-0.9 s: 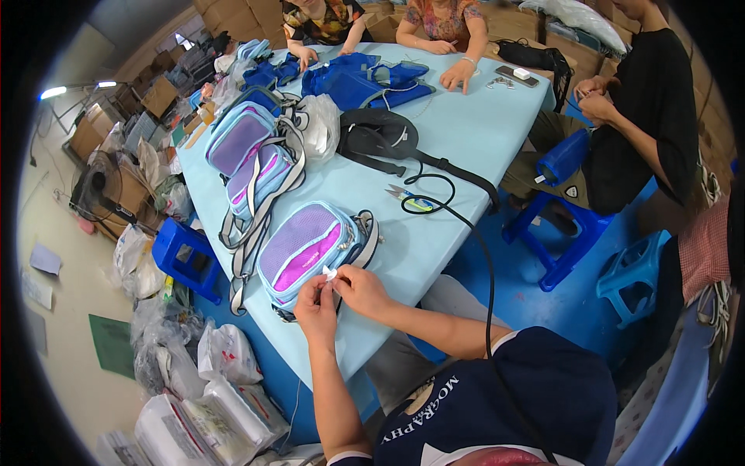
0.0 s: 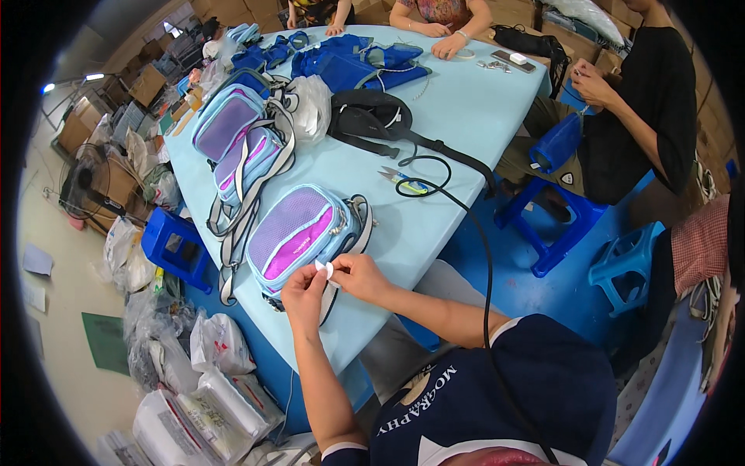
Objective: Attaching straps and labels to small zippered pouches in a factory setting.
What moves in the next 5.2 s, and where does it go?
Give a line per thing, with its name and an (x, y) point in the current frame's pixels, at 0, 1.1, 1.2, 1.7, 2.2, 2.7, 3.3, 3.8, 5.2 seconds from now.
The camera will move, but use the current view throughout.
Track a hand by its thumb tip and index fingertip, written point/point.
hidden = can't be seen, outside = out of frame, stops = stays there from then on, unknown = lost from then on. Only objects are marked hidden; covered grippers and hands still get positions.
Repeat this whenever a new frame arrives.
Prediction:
grey and white striped strap: (362, 235) (335, 287) (336, 286) (336, 282) (349, 274) (339, 281) (337, 283) (342, 280) (330, 282)
left hand: (323, 269)/(320, 264) (324, 274)/(322, 269) (325, 278)/(322, 272) (328, 268)/(324, 263) (327, 267)/(325, 264) (329, 274)/(322, 263) (324, 267)/(323, 261) (331, 280)/(322, 267) (340, 281)/(326, 275)
right hand: (333, 274)/(334, 274) (330, 269)/(334, 263) (328, 271)/(331, 266) (333, 256)/(333, 256) (336, 266)/(340, 264) (334, 258)/(336, 258) (336, 264)/(338, 262) (335, 263)/(335, 262) (336, 269)/(338, 262)

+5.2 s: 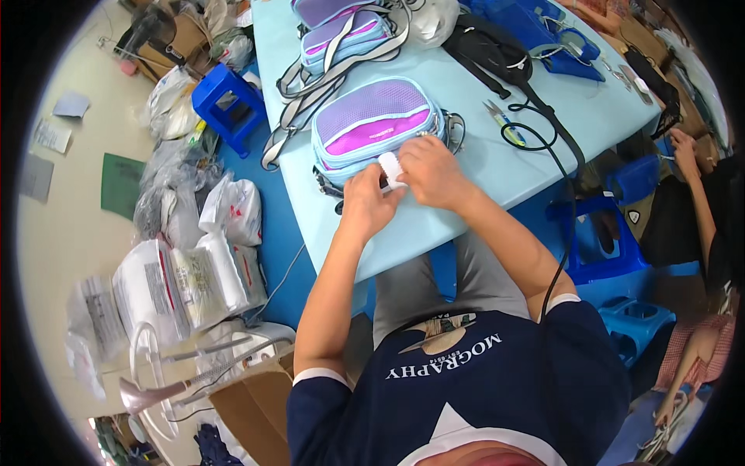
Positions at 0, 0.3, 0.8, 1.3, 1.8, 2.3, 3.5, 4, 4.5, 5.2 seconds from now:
white paper strip: (391, 169) (382, 177) (373, 177) (369, 166) (373, 169) (398, 186) (395, 184) (380, 193) (383, 190) (391, 199)
grey and white striped strap: (388, 188) (408, 183) (391, 194) (380, 190) (375, 192) (383, 201) (413, 186) (393, 199) (397, 187) (375, 208)
left hand: (399, 190)/(386, 178) (399, 192)/(390, 180) (389, 190)/(383, 184) (383, 173)/(383, 173) (384, 196)/(377, 172) (394, 208)/(385, 186) (398, 190)/(395, 182) (385, 197)/(383, 191) (387, 203)/(381, 184) (398, 214)/(382, 195)
right hand: (402, 177)/(406, 170) (420, 175)/(408, 155) (402, 191)/(397, 177) (385, 195)/(387, 178) (390, 188)/(397, 175) (412, 206)/(411, 183) (415, 198)/(411, 181) (400, 201)/(405, 195) (400, 197)/(402, 182) (406, 205)/(409, 189)

